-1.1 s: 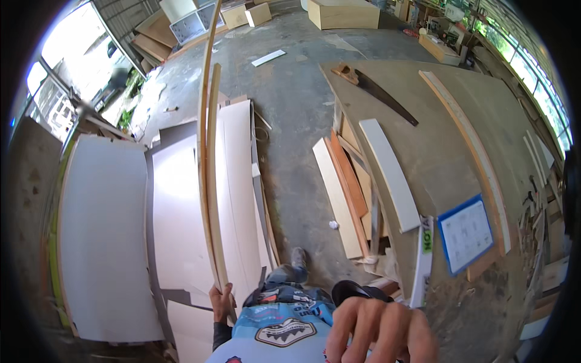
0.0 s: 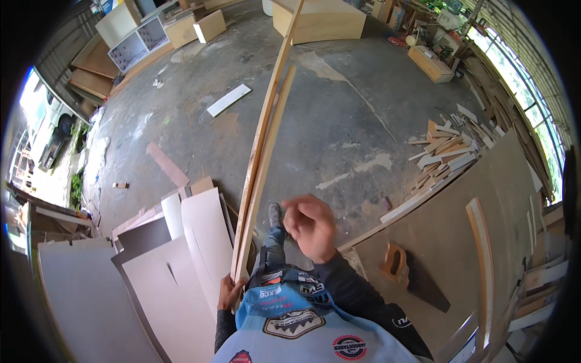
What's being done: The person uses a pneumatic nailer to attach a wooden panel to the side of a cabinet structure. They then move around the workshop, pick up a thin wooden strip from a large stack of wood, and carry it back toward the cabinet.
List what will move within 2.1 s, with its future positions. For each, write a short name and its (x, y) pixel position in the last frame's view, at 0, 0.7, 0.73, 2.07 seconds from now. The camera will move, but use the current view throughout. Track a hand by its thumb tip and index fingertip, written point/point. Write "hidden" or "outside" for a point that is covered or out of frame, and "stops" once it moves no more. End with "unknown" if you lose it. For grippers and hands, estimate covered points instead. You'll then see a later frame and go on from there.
long pale wooden strip: (258, 141) (305, 33) (304, 29) outside
shorter tan wooden strip: (263, 168) (308, 38) (309, 33) outside
left hand: (245, 279)/(242, 276) (252, 87)/(246, 95) (253, 81)/(247, 87) outside
right hand: (308, 206)/(288, 203) (263, 69)/(266, 69) (267, 63)/(269, 63) (378, 9)/(383, 6)

